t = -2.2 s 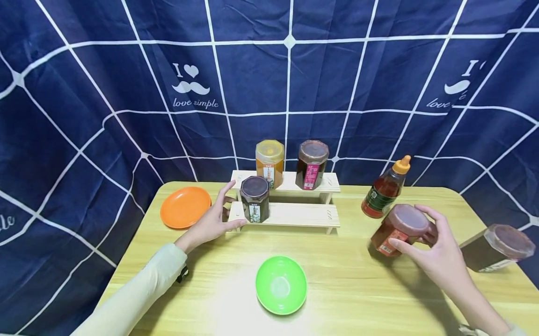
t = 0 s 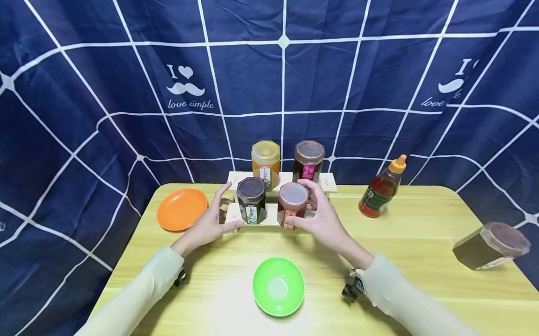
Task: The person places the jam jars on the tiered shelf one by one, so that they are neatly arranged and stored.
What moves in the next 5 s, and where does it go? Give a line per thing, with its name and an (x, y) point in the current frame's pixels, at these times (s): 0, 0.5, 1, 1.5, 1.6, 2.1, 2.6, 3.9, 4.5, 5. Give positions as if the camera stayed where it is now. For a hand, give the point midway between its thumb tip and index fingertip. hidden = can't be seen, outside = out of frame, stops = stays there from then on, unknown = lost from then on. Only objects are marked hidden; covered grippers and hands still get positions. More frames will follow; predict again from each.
right hand: (301, 200) (298, 199) (299, 199) (303, 201) (303, 201) (311, 200) (336, 192) (444, 194) (510, 209) (532, 221)

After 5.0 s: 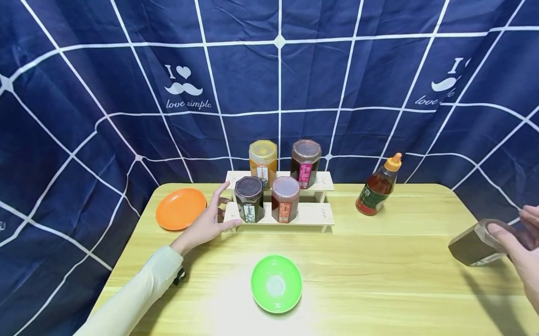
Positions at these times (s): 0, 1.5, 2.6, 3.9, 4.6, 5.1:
dark brown jam jar: (482, 244) (488, 243) (469, 251) (384, 222) (346, 206) (334, 199)
right hand: (524, 217) (504, 238) (478, 245) (399, 218) (361, 200) (346, 194)

